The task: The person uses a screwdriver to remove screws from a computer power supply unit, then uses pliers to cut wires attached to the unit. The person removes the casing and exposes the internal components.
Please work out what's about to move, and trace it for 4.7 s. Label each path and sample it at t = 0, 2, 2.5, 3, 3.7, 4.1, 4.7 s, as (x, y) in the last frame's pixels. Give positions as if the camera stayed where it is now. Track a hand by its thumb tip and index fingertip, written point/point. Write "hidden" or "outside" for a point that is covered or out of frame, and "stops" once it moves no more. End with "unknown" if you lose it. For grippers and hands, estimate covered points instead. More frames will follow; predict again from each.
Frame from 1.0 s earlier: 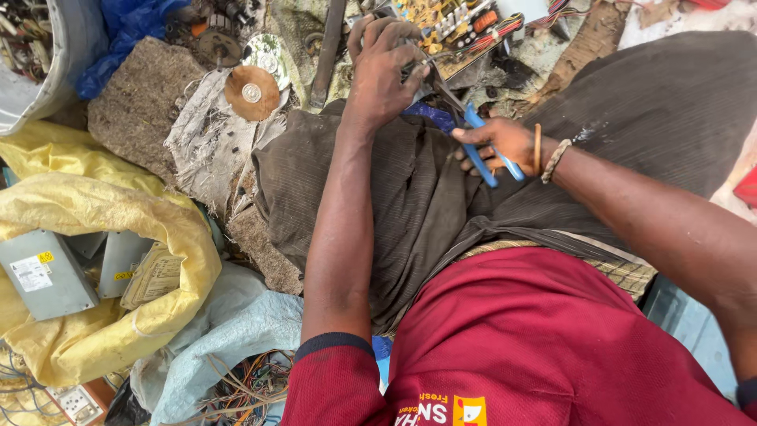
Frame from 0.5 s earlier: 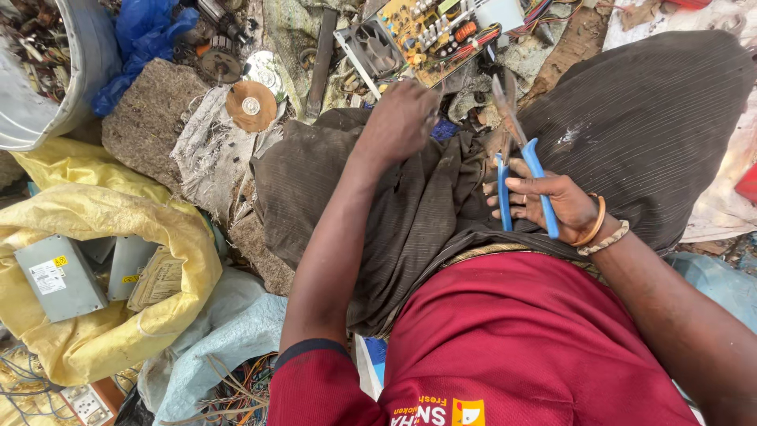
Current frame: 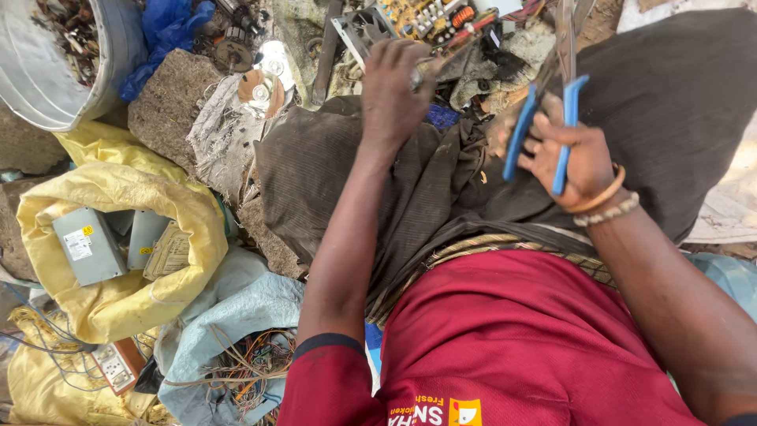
blue-handled cutting pliers: (561, 88) (484, 3) (551, 88) (511, 135) (507, 123) hidden hidden
open computer power supply unit: (420, 24) hidden (414, 23) (443, 25) (430, 41) (434, 46) (439, 21)
right hand: (540, 124)/(526, 101) (457, 19)/outside (531, 108)/(516, 99) (514, 158)/(490, 150) (508, 154)/(491, 133) unknown

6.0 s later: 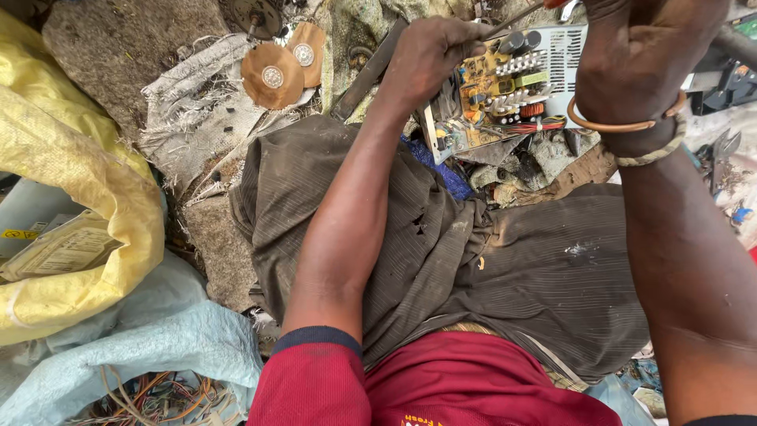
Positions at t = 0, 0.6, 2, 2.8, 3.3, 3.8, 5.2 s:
red-handled screwdriver: (544, 6) (527, 13) (547, 4) outside outside (654, 11) (613, 127)
left hand: (484, 47)/(487, 32) (488, 46)/(488, 31) (493, 44)/(497, 27) (499, 45)/(486, 34) (497, 47)/(487, 20) (519, 74)/(526, 61) (508, 148)/(508, 139)
right hand: outside (595, 18)/(616, 4) (559, 1)/(559, 6) unknown

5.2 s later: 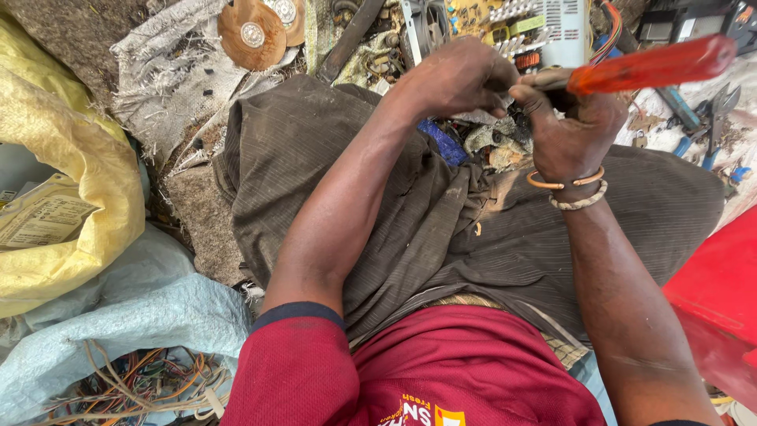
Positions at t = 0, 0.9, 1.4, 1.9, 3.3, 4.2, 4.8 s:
open computer power supply unit: (503, 30) (504, 29) (501, 40) (504, 44) (497, 54) (486, 59) (492, 42)
red-handled screwdriver: (615, 73) (584, 97) (590, 95) (581, 86) (686, 105) (684, 97) (663, 89)
left hand: (505, 106)/(504, 97) (505, 118)/(512, 109) (514, 102)/(522, 91) (519, 103)/(530, 87) (550, 107)/(553, 94) (555, 87)/(557, 85) (553, 80)/(557, 82)
right hand: (516, 84)/(537, 76) (576, 107)/(604, 80) (599, 109)/(618, 74) (597, 115)/(629, 89) (578, 93)/(591, 90) (582, 87)/(597, 82) outside/(731, 82)

